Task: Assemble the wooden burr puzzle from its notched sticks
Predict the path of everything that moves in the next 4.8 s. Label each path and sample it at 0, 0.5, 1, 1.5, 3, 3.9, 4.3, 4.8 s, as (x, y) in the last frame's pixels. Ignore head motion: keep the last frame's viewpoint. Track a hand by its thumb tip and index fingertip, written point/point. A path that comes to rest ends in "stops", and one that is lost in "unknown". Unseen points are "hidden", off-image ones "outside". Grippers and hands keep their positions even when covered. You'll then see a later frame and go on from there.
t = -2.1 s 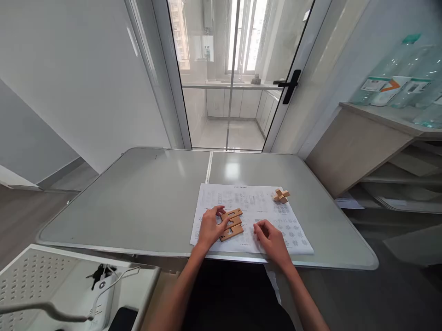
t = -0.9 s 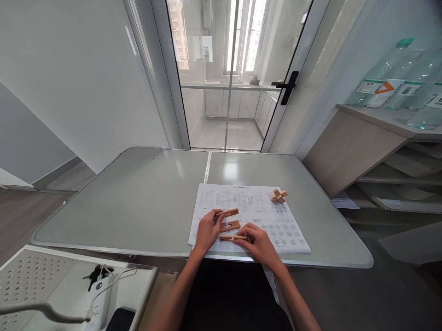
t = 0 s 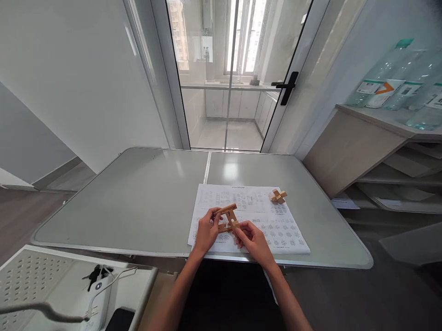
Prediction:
slotted wooden puzzle stick: (226, 210) (228, 210) (228, 210) (229, 210) (231, 214) (237, 221) stops
left hand: (221, 213)/(223, 210) (222, 215)/(224, 211) (222, 216)/(225, 211) (224, 217)/(227, 212) (226, 220)/(231, 215) (233, 228)/(236, 223) (233, 229)/(237, 224) (232, 229)/(240, 221)

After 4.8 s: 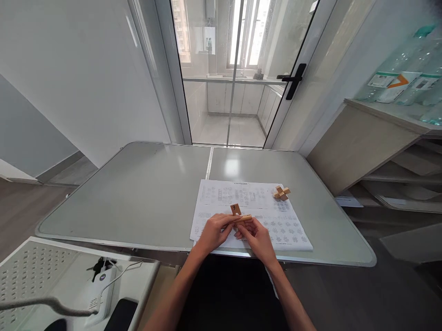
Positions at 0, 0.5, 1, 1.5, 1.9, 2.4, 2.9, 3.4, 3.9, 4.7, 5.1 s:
slotted wooden puzzle stick: (240, 218) (242, 219) (244, 215) (247, 215) (246, 215) (245, 215) (241, 218) hidden hidden (231, 229) (229, 229)
notched wooden puzzle stick: (237, 212) (237, 212) (243, 209) (245, 209) (244, 209) (242, 209) (241, 221) hidden hidden hidden hidden
notched wooden puzzle stick: (230, 224) (230, 224) (230, 224) (232, 222) (228, 219) (209, 199) (225, 204) (240, 226) (239, 227) (239, 228) (236, 228)
left hand: (234, 224)/(242, 217) (234, 225)/(242, 219) (225, 214)/(227, 211) (235, 224)/(233, 218) (233, 221)/(230, 219) (210, 200)/(211, 198) (225, 197)/(228, 203) (250, 206)/(251, 217) (249, 209)/(249, 216) (249, 211)/(246, 219) (244, 213)/(241, 221)

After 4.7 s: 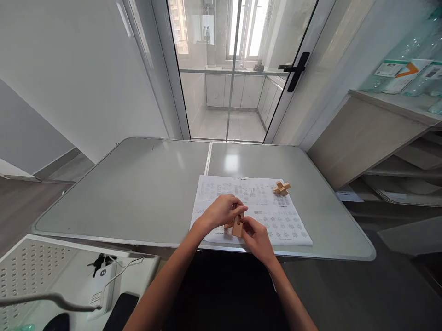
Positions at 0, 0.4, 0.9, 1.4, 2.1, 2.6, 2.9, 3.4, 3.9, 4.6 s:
slotted wooden puzzle stick: (230, 225) (228, 225) (234, 222) (238, 217) (237, 217) (238, 214) (238, 214) (236, 212) (277, 205) (288, 203)
notched wooden puzzle stick: hidden hidden hidden (229, 216) (230, 218) (230, 216) (230, 216) (232, 215) (280, 209) (290, 208)
notched wooden puzzle stick: (238, 225) (234, 225) (233, 226) (234, 220) (232, 221) (233, 220) (233, 220) (233, 218) (275, 203) (287, 202)
left hand: (248, 208)/(245, 215) (243, 210)/(240, 217) (240, 206)/(239, 210) (239, 233)/(238, 206) (238, 230)/(236, 207) (237, 233)/(235, 203) (236, 232)/(233, 203) (234, 228)/(231, 200) (232, 217)/(231, 201) (233, 216)/(234, 208)
right hand: (241, 228)/(237, 225) (238, 227)/(235, 225) (237, 225)/(236, 223) (238, 224)/(237, 222) (239, 223)/(239, 223) (240, 221)/(241, 220) (240, 221)/(241, 221) (241, 221)/(242, 221) (281, 210)/(284, 213) (291, 215)/(296, 219)

